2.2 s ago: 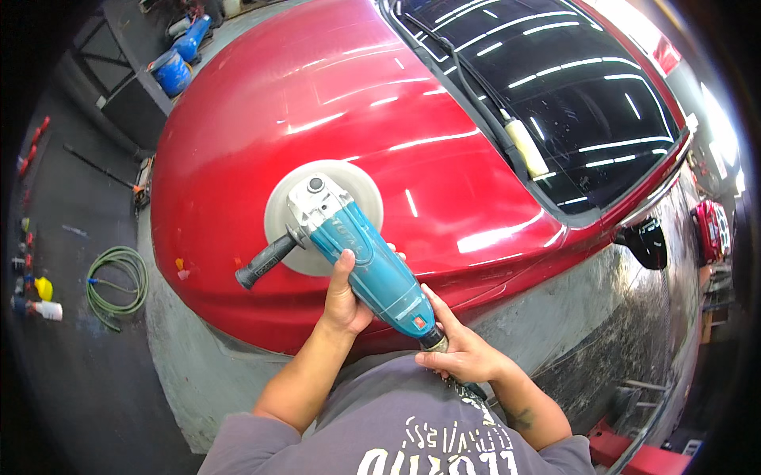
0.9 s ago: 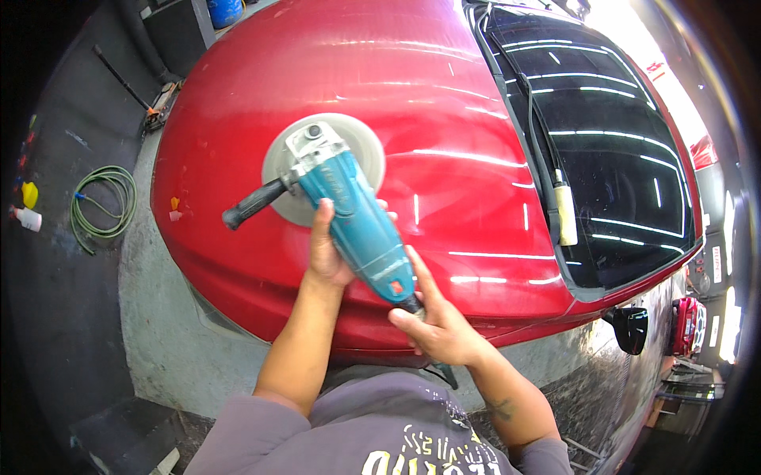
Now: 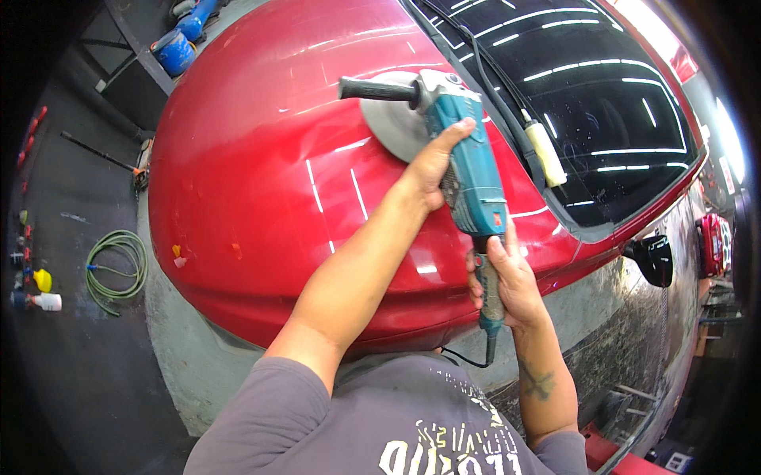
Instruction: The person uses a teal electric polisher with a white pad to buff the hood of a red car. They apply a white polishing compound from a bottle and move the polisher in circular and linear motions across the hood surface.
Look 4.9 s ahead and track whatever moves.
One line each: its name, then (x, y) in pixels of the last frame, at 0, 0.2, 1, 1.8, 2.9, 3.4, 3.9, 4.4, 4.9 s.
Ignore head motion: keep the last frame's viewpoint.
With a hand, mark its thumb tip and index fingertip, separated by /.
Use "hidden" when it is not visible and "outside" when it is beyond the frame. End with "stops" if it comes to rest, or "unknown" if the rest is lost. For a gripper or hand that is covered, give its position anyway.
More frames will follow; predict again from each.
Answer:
teal electric polisher with white pad: (458, 148) (415, 146) (312, 224) (425, 224) (511, 311) (324, 324) (495, 318) (577, 290) (526, 172)
left hand: (469, 120)/(479, 135) (417, 125)/(432, 137) (284, 206)/(333, 200) (368, 247)/(349, 221) (454, 306)/(443, 290) (278, 341)/(266, 326) (438, 341)/(429, 317) (535, 301)/(534, 273) (466, 173)/(461, 151)
right hand: (491, 237)/(499, 205) (444, 249)/(461, 208) (374, 314)/(384, 251) (448, 366)/(481, 283) (515, 412)/(545, 370) (411, 402)/(420, 346) (530, 405)/(547, 366) (592, 374)/(597, 353) (575, 264)/(575, 241)

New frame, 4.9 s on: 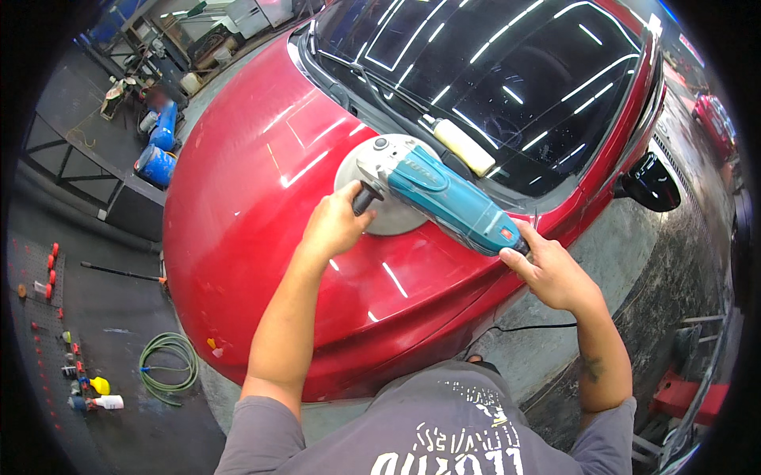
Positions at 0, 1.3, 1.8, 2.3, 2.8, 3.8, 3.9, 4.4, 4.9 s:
teal electric polisher with white pad: (422, 186) (386, 154) (387, 246) (332, 306) (455, 267) (317, 350) (298, 361) (442, 330) (514, 303)
left hand: (373, 214)/(364, 195) (341, 184)/(337, 163) (340, 283)/(329, 267) (296, 328)/(286, 316) (386, 266)/(388, 243) (280, 367)/(271, 352) (271, 377)/(263, 361) (382, 344)/(374, 324) (442, 303)/(444, 278)
right hand: (506, 255)/(511, 227) (470, 220)/(474, 182) (478, 324)/(488, 270) (427, 386)/(421, 323) (490, 384)/(512, 331) (397, 429)/(398, 376) (378, 430)/(374, 378) (498, 425)/(517, 382) (541, 407)/(566, 363)

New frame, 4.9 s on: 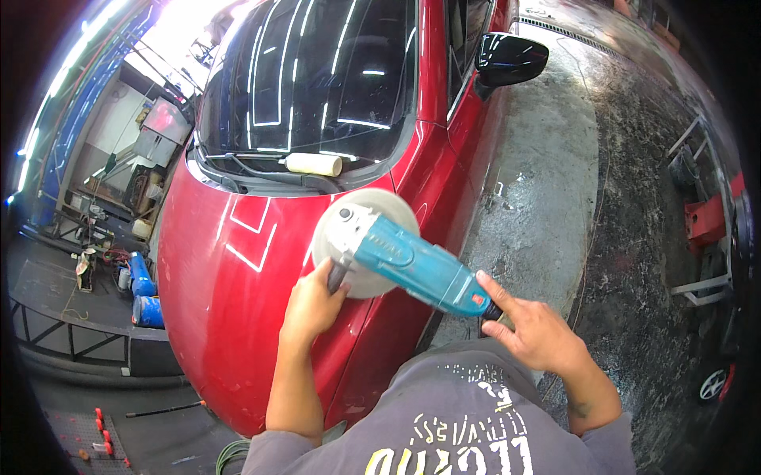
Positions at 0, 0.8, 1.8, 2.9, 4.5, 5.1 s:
teal electric polisher with white pad: (390, 252) (388, 224) (265, 366) (240, 366) (229, 354) (274, 256)
left hand: (343, 287)/(335, 267) (353, 266)/(339, 253) (259, 392)/(249, 387) (234, 375)/(252, 348) (222, 361)/(238, 338) (262, 255)/(290, 240)
right hand: (485, 328)/(483, 272) (494, 291)/(485, 229) (351, 406)/(323, 355) (311, 405)/(291, 354) (287, 396)/(276, 347) (341, 330)/(336, 269)

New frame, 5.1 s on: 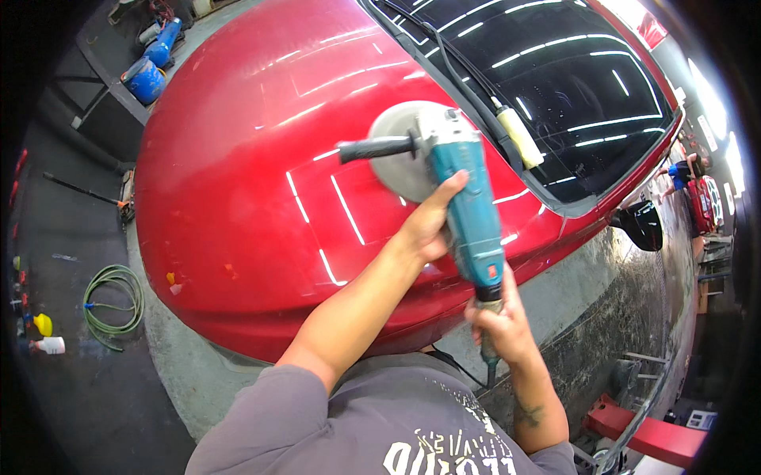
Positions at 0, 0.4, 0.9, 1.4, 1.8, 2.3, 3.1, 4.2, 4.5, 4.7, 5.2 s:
teal electric polisher with white pad: (458, 180) (478, 154) (471, 151) (529, 243) (455, 211) (303, 269) (447, 282) (545, 289) (406, 322) (293, 329) (290, 282)
left hand: (462, 172)/(482, 185) (478, 135)/(498, 154) (471, 132)/(494, 152) (543, 247)/(546, 258) (466, 200)/(479, 212) (284, 270)/(337, 252) (457, 317)/(473, 287) (558, 319)/(562, 313) (424, 365)/(442, 324) (293, 356)/(325, 309) (289, 303)/(328, 270)
right hand: (472, 313)/(495, 251) (491, 266)/(506, 219) (491, 264)/(507, 216) (515, 365)/(537, 324) (471, 340)/(486, 284) (385, 372)/(390, 298) (482, 385)/(490, 353) (539, 381)/(546, 367) (455, 410)/(481, 359) (374, 401)/(384, 339) (380, 387)/(387, 318)

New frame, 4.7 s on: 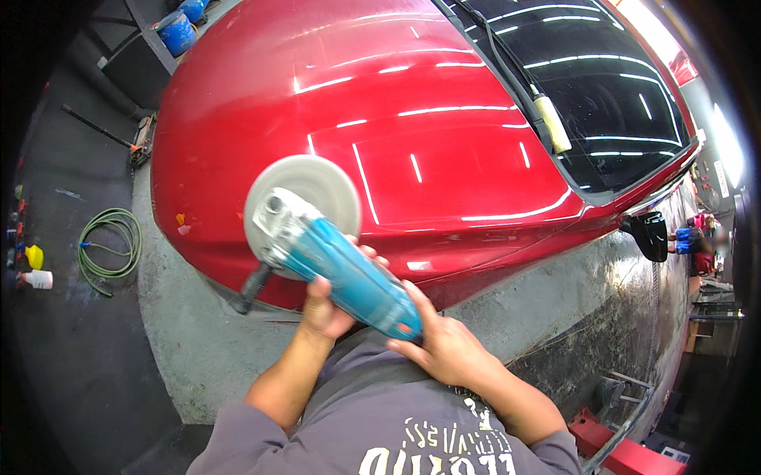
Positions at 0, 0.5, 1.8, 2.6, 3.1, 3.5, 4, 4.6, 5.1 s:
teal electric polisher with white pad: (321, 255) (329, 202) (295, 163) (472, 166) (415, 161) (300, 149) (435, 119) (383, 131) (352, 187)
left hand: (321, 280)/(357, 240) (329, 218)/(370, 198) (272, 166)/(323, 152) (492, 167)/(496, 174) (423, 167)/(442, 175) (276, 156)/(326, 147) (432, 112)/(461, 128) (375, 126)/(409, 141) (347, 208)/(387, 195)
right hand: (396, 347)/(415, 281) (407, 331)/(424, 255) (367, 283)/(382, 210) (481, 308)/(507, 263) (445, 308)/(470, 249) (362, 278)/(378, 203) (464, 244)/(491, 198) (419, 268)/(456, 193) (414, 332)/(438, 256)

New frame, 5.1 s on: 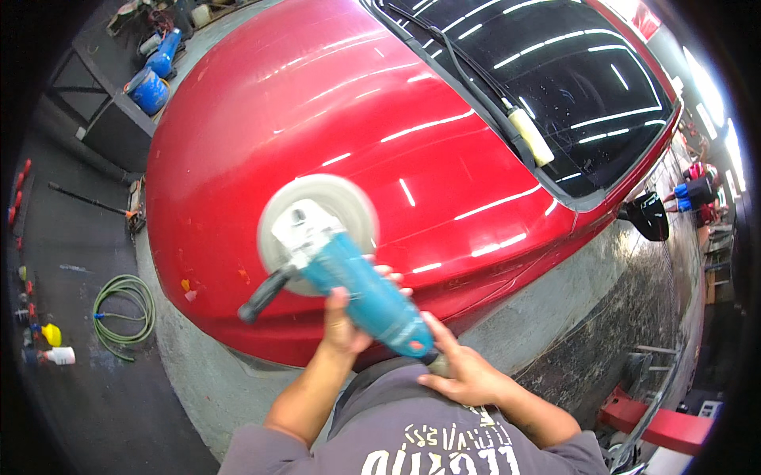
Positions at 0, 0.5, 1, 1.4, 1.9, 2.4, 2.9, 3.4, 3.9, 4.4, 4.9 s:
teal electric polisher with white pad: (337, 264) (497, 261) (281, 343) (403, 336) (560, 280) (371, 354) (561, 278) (530, 300) (564, 276) (515, 297) (606, 267)
left hand: (335, 291)/(372, 262) (516, 292)/(524, 281) (274, 362)/(302, 318) (419, 364)/(433, 320) (581, 304)/(577, 291) (352, 363)/(382, 324) (572, 282)/(571, 276) (532, 307)/(530, 287) (573, 287)/(569, 280) (532, 314)/(532, 292) (625, 282)/(619, 275)
right hand: (420, 382)/(431, 309) (511, 373)/(524, 341) (379, 395)/(373, 336) (482, 403)/(485, 349) (575, 370)/(581, 337) (465, 405)/(451, 346) (570, 375)/(590, 323) (557, 384)/(567, 327) (584, 358)/(578, 327) (563, 356)/(548, 335) (642, 321)/(628, 309)

